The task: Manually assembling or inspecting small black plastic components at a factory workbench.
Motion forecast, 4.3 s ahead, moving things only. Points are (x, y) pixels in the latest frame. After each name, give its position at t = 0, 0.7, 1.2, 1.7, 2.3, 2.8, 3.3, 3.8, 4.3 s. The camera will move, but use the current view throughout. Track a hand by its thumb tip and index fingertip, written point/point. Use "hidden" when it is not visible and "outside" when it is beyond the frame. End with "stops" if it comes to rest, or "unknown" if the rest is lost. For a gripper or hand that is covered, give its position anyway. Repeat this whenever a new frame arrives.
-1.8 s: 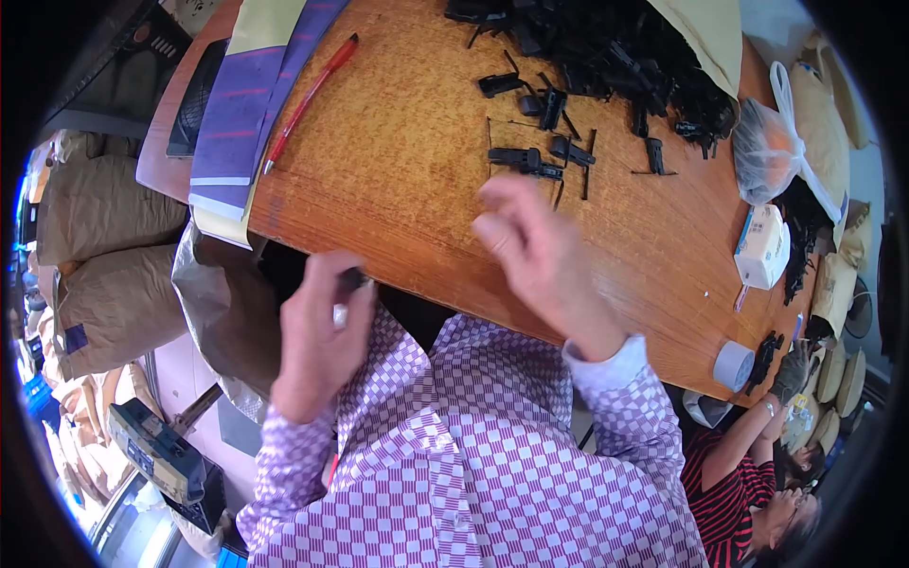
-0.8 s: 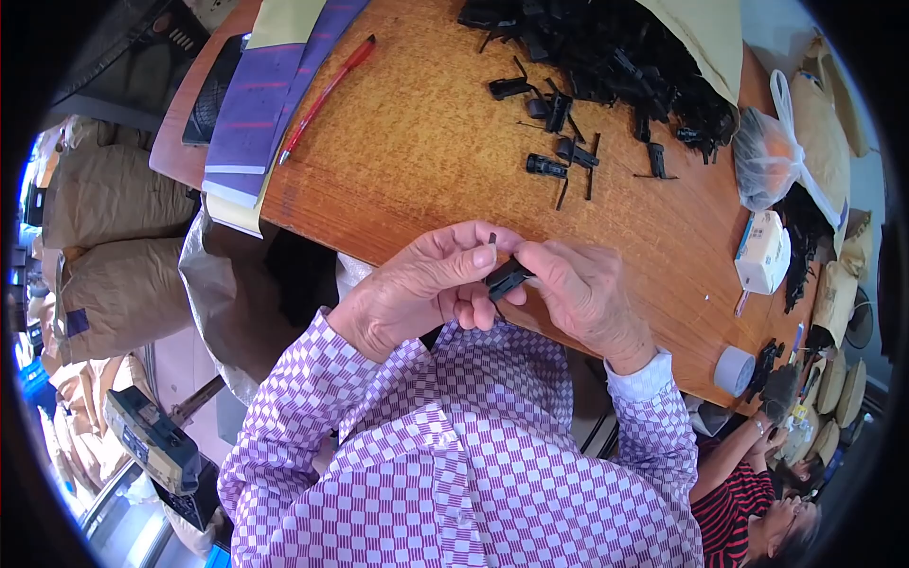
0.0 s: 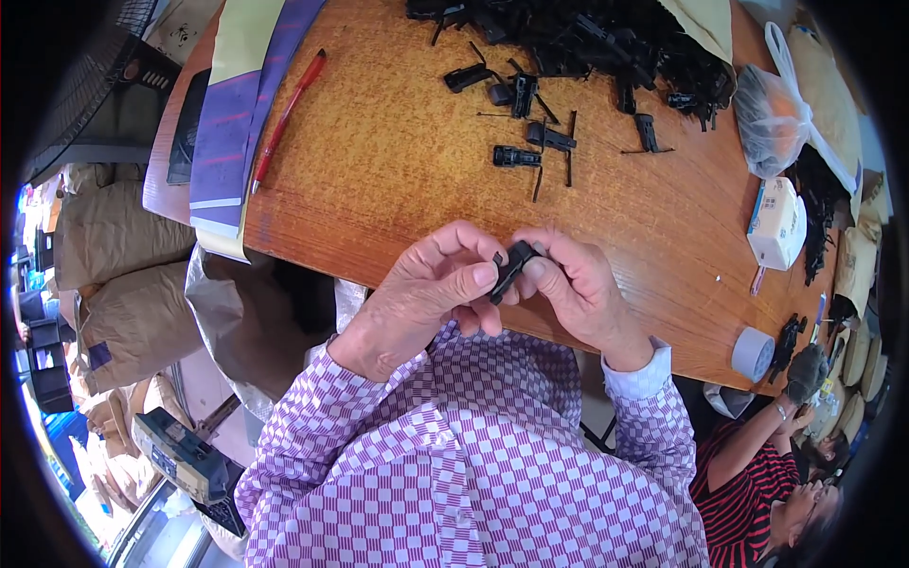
black plastic clip: (511, 268) (483, 240) (461, 217) (456, 224) (486, 257) (449, 243) (431, 255) (314, 301) hidden
black plastic clip: (516, 156) (516, 156) (516, 156) (516, 156) (516, 156) (516, 156) (516, 156) (504, 156) (450, 229)
small metal blade: hidden hidden hidden (537, 236) (522, 231) (469, 244) (447, 248) (454, 224) (462, 198)
left hand: (487, 262)/(498, 258) (483, 259)/(489, 217) (461, 249)/(475, 215) (443, 222)/(450, 180) (491, 277)/(503, 218) (463, 268)/(465, 228) (437, 265)/(429, 239) (352, 292)/(322, 234) (475, 259)/(458, 185)
right hand: (528, 264)/(508, 245) (498, 256)/(488, 225) (480, 242)/(469, 217) (512, 250)/(503, 232) (498, 255)/(496, 257) (473, 252)/(465, 254) (455, 251)/(453, 247) (494, 175)/(504, 146) (457, 214)/(452, 213)

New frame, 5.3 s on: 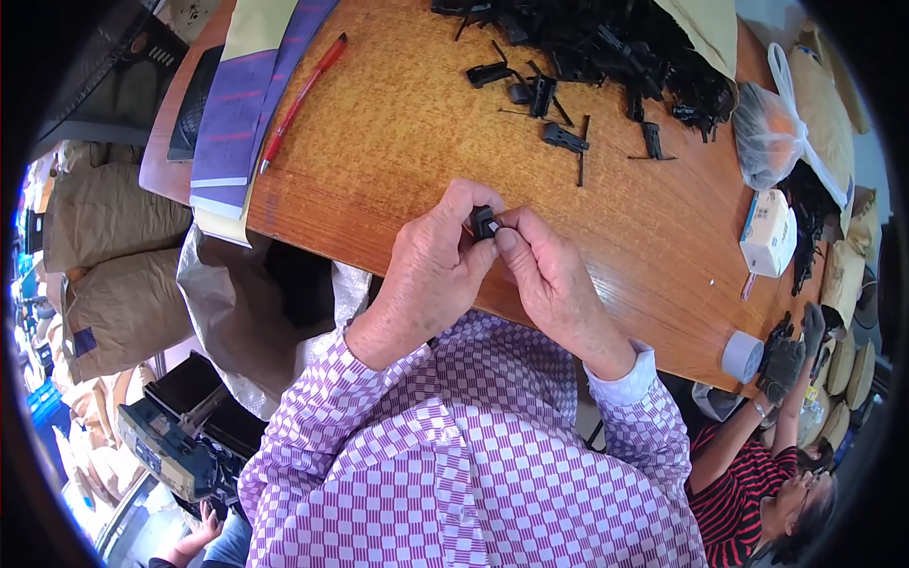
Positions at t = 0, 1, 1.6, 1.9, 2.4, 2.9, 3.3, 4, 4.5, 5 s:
black plastic clip: (483, 223) (484, 244) (489, 232) (504, 220) (534, 217) (299, 283) hidden hidden hidden hidden
black plastic clip: (564, 138) (564, 138) (564, 138) (564, 138) (564, 138) (564, 138) (489, 166) (475, 221) (513, 222) (478, 200)
small metal blade: (494, 227) (524, 214) (522, 208) (520, 222) (532, 220) (523, 185) (515, 157) hidden hidden (545, 214)
left hand: (488, 242)/(491, 209) (476, 231)/(500, 197) (492, 255)/(508, 201) (502, 240)/(512, 192) (523, 231)/(541, 189) (300, 295)/(303, 264) (440, 275)/(412, 191) (485, 248)/(483, 210) (499, 243)/(514, 198) (476, 208)/(471, 162)
right hand: (501, 235)/(495, 233) (507, 227)/(493, 209) (499, 231)/(488, 210) (529, 226)/(501, 217) (541, 225)/(515, 208) (556, 162)/(573, 141) (495, 175)/(501, 186) (505, 224)/(487, 204) (515, 230)/(505, 205) (524, 224)/(515, 207)

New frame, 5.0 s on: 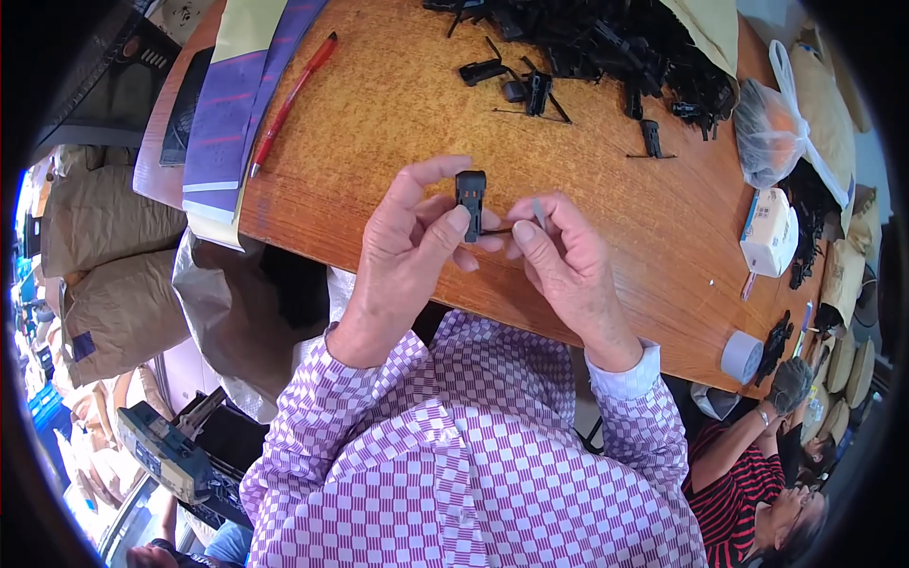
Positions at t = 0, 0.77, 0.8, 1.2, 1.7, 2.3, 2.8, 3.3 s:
black plastic clip: (470, 203) (479, 241) (481, 241) (500, 236) (524, 229) (482, 272) (427, 280) (441, 247)
black plastic clip: (650, 138) (650, 138) (650, 138) (650, 138) (650, 138) (621, 146) (478, 198) (489, 213)
small metal blade: (540, 216) (514, 213) (516, 214) (518, 230) (531, 226) hidden hidden hidden
left hand: (468, 211)/(462, 163) (489, 265)/(501, 208) (491, 266)/(504, 209) (507, 260)/(516, 213) (516, 241)/(521, 212) (492, 216)/(506, 238) (456, 210)/(474, 188) (495, 238)/(489, 187)
right hand: (518, 227)/(509, 209) (490, 243)/(488, 232) (491, 245)/(491, 233) (518, 247)/(510, 249) (531, 238)/(526, 236) (629, 175)/(634, 166) (504, 244)/(494, 223) (526, 223)/(512, 200)

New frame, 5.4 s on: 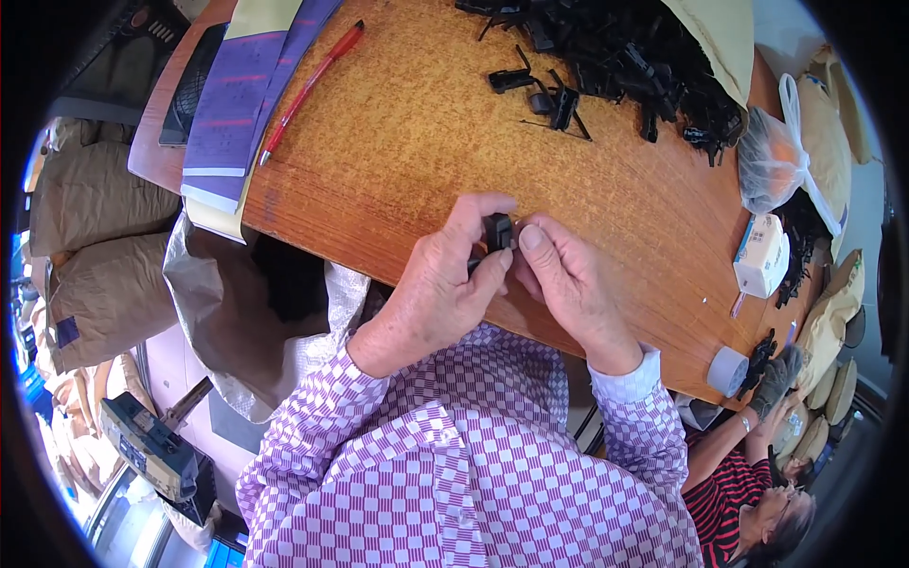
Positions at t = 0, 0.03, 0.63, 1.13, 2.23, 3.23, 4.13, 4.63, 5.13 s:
black plastic clip: (498, 233) (497, 231) (501, 238) (286, 296) hidden hidden hidden hidden hidden
black plastic clip: (564, 109) (564, 109) (564, 109) (564, 109) (518, 213) (500, 221) (535, 242) (539, 224) (504, 210)
small metal blade: (517, 230) (516, 229) (497, 233) hidden hidden (519, 221) (574, 223) (557, 229) (509, 212)
left hand: (504, 255)/(514, 207) (503, 254)/(512, 206) (485, 249)/(486, 220) (307, 295)/(296, 256) (537, 235)/(537, 195) (510, 232)/(512, 205) (541, 265)/(557, 223) (542, 247)/(558, 208) (503, 223)/(521, 185)
right hand: (518, 239)/(508, 241) (518, 243)/(509, 248) (500, 248)/(493, 241) (580, 148)/(586, 133) (559, 241)/(556, 232) (518, 234)/(519, 224) (547, 245)/(532, 224) (570, 233)/(542, 212) (512, 219)/(501, 197)

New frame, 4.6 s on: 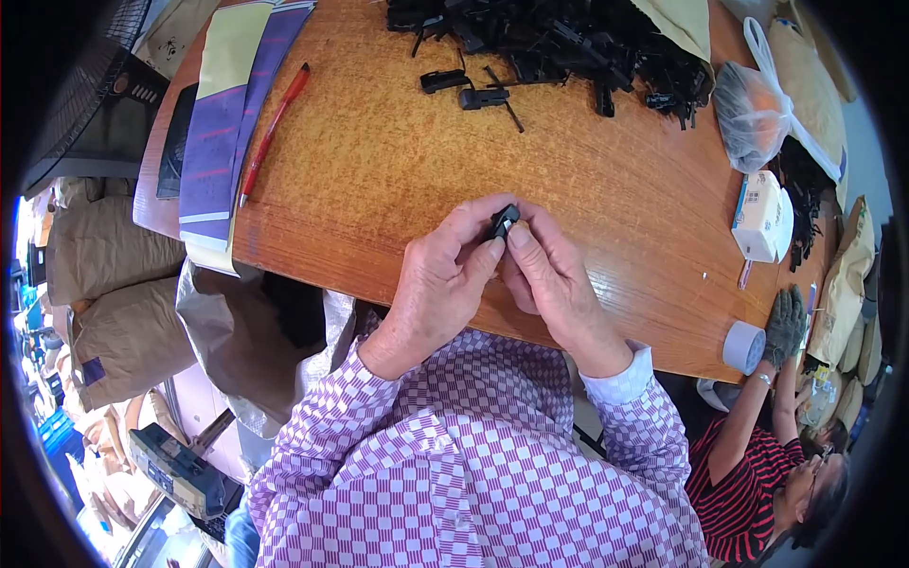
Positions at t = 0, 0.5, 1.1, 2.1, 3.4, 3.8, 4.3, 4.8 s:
black plastic clip: (503, 223) (469, 215) (442, 231) (471, 249) hidden (480, 263) hidden hidden
black plastic clip: (481, 98) (481, 98) (496, 128) (504, 209) (503, 220) (515, 240) (461, 228) (291, 318)
small metal blade: (508, 224) (461, 216) (545, 153) (513, 217) (553, 210) (546, 218) (480, 228) (499, 217)
left hand: (498, 245)/(507, 203) (454, 228)/(462, 188) (453, 214)/(441, 180) (500, 229)/(509, 183) (488, 220)/(498, 186) (517, 260)/(527, 211) (474, 244)/(470, 209) (293, 322)/(288, 298)
right hand: (518, 226)/(493, 210) (463, 222)/(454, 203) (530, 164)/(536, 181) (521, 224)/(507, 209) (530, 222)/(524, 214) (525, 233)/(517, 232) (486, 236)/(475, 237) (500, 123)/(491, 109)

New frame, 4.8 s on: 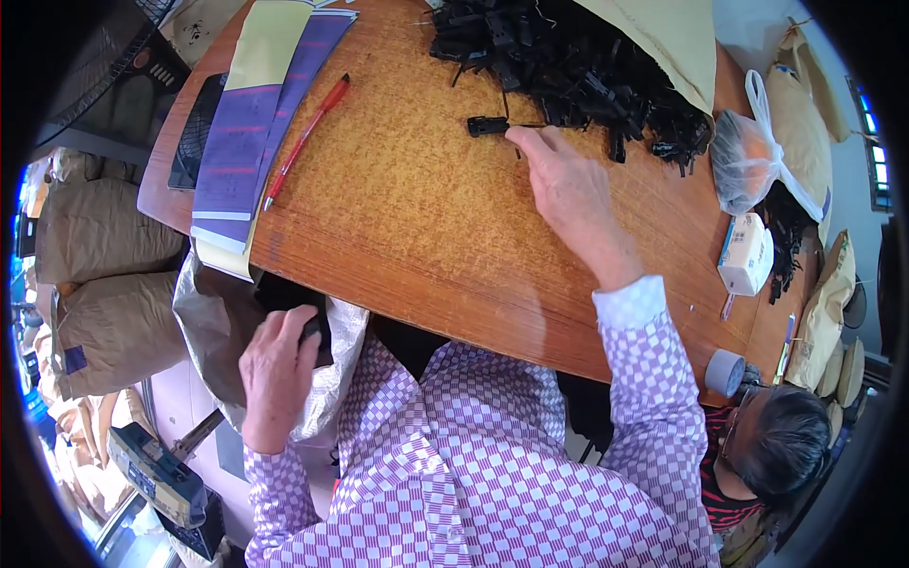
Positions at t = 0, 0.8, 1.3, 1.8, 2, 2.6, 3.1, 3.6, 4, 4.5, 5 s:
black plastic clip: (487, 126) (494, 216) (499, 234) (482, 233) (503, 235) (591, 260) (579, 332) (542, 328) (506, 343) (479, 320) hidden
small metal blade: (520, 247) (553, 232) (527, 223) (492, 233) (532, 247) (627, 286) (610, 313) (562, 339) hidden hidden hidden
left hand: (309, 332)/(306, 308) (514, 248)/(499, 178) (505, 254)/(514, 199) (492, 252)/(487, 220) (500, 248)/(503, 223) (603, 255)/(611, 233) (596, 331)/(607, 311) (530, 345)/(554, 312) (501, 367)/(518, 337) (470, 342)/(488, 316) (285, 322)/(274, 295)
right hand: (524, 161)/(517, 146) (527, 242)/(524, 236) (519, 236)/(516, 234) (498, 243)/(496, 238) (517, 240)/(512, 238) (617, 285)/(610, 281) (599, 327)/(580, 314) (570, 349)/(546, 337) (524, 367)/(512, 334) (487, 342)/(477, 319) (604, 165)/(627, 162)

